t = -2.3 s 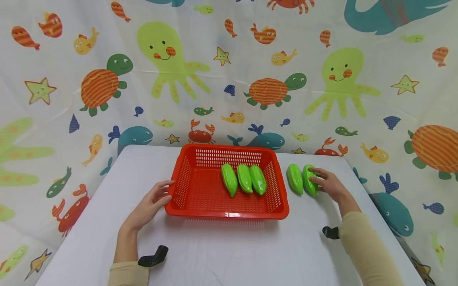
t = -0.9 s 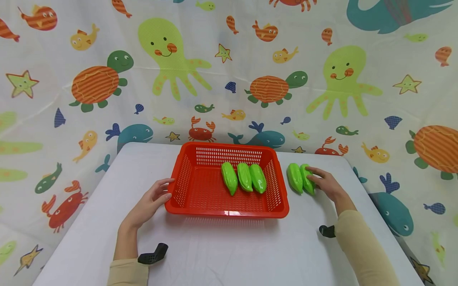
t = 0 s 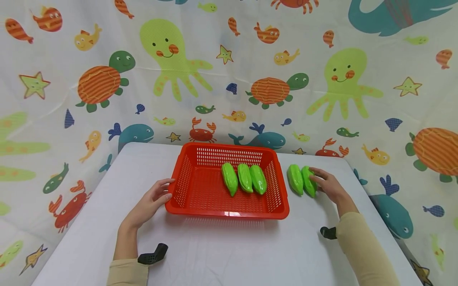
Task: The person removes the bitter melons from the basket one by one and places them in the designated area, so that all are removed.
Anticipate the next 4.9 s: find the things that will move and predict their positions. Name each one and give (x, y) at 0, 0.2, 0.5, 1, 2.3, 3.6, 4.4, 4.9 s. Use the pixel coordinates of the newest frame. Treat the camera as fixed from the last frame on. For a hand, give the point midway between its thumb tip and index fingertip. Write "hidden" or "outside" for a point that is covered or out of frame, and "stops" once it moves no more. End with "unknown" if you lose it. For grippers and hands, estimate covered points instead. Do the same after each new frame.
right hand: (306, 172) (305, 173) (305, 173) (308, 170) (298, 146) (272, 125) (252, 124) (247, 128)

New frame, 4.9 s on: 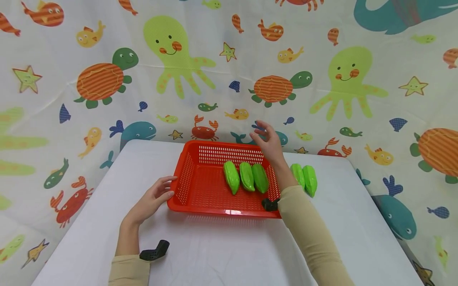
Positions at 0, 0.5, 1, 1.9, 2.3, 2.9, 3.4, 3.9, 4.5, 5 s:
right hand: (250, 126) (234, 141) (228, 153) (224, 166) (223, 171) (219, 174) (219, 175) (219, 176) (219, 177) (216, 173)

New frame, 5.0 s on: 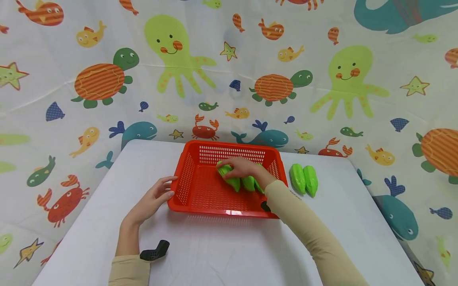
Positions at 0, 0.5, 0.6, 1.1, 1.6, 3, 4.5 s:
green bitter melon: (229, 176) (230, 168) (230, 165) (244, 152) (264, 147) (309, 158) (327, 184)
right hand: (216, 173) (218, 161) (219, 159) (235, 144) (256, 137) (307, 148) (324, 174)

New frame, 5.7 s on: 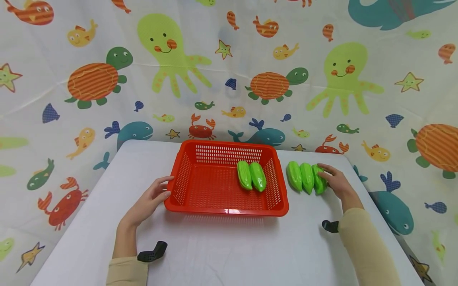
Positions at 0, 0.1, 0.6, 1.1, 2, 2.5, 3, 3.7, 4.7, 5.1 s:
right hand: (315, 168) (315, 168) (328, 161) (332, 156) (307, 135) (291, 127) (270, 121) (250, 130) (237, 153) (237, 159)

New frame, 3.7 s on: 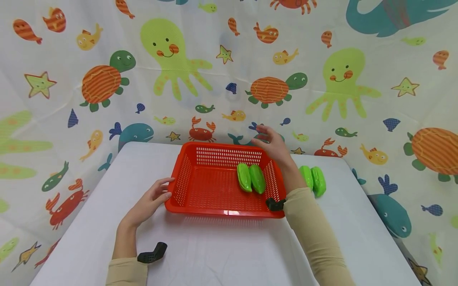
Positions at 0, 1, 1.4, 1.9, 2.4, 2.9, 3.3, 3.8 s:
right hand: (250, 133) (237, 155) (237, 161) (236, 166) (234, 170) (232, 174) (229, 175) (227, 174)

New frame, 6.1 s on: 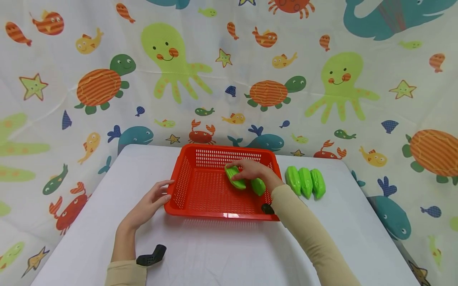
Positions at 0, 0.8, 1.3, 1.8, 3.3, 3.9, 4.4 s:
green bitter melon: (235, 177) (237, 160) (246, 152) (257, 149) (291, 175) (307, 200) (308, 211)
right hand: (224, 174) (229, 155) (239, 146) (251, 142) (287, 167) (301, 191) (300, 204)

